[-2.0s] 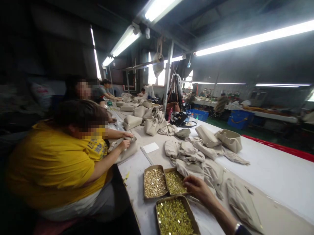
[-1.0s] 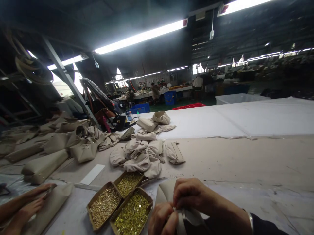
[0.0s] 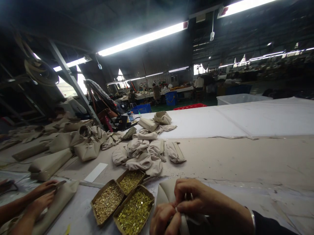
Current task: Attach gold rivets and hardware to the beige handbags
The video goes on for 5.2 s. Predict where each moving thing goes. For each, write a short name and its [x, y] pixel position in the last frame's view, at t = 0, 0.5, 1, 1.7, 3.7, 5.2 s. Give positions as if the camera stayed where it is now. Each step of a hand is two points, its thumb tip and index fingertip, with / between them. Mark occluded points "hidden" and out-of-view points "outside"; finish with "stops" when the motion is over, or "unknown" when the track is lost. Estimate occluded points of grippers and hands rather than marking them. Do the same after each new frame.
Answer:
left hand: [176, 219]/[179, 217] [174, 213]/[179, 214] [174, 213]/[179, 215] [175, 214]/[179, 214] [183, 218]/[183, 219] [192, 199]/[192, 196]
right hand: [177, 211]/[180, 209] [177, 209]/[176, 208] [177, 214]/[176, 207] [178, 212]/[175, 210] [200, 209]/[190, 200] [195, 202]/[188, 192]

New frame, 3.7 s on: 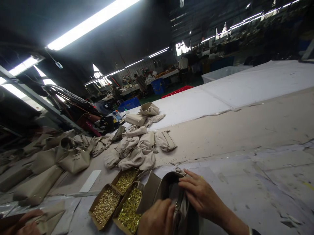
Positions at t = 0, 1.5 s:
left hand: [171, 207]/[173, 207] [180, 187]/[180, 183]
right hand: [188, 193]/[178, 188] [184, 188]/[177, 180]

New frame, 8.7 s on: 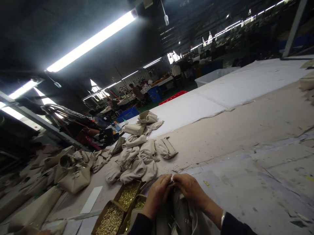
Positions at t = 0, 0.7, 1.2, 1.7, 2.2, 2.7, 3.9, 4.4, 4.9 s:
beige handbag with buckle strap: [177, 212] [172, 221] [169, 228] [171, 229] [172, 232] outside [173, 231] [173, 229] [173, 228]
left hand: [167, 187]/[172, 177] [167, 184]/[166, 184] [168, 188]/[169, 188] [169, 188]/[171, 189] [168, 190]/[170, 190] [164, 190]/[167, 191] [168, 191]/[170, 193] stops
right hand: [178, 183]/[175, 185] [174, 195]/[171, 198] [172, 195]/[171, 199] [174, 194]/[172, 197] [173, 196]/[172, 198] [167, 201]/[165, 204] [170, 197]/[172, 199] stops

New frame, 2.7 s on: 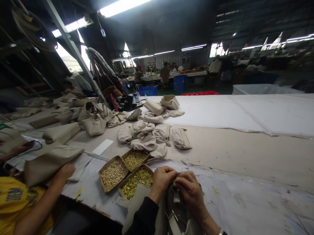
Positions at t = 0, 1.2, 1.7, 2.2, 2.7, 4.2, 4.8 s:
beige handbag with buckle strap: [169, 210] [171, 208] [172, 207] [172, 206] [172, 206] [171, 205] [172, 203]
right hand: [176, 183]/[174, 185] [178, 181]/[179, 183] [179, 182]/[178, 183] [179, 182]/[178, 184] [178, 182]/[179, 183] [180, 183]/[177, 178] [182, 182]/[179, 179]

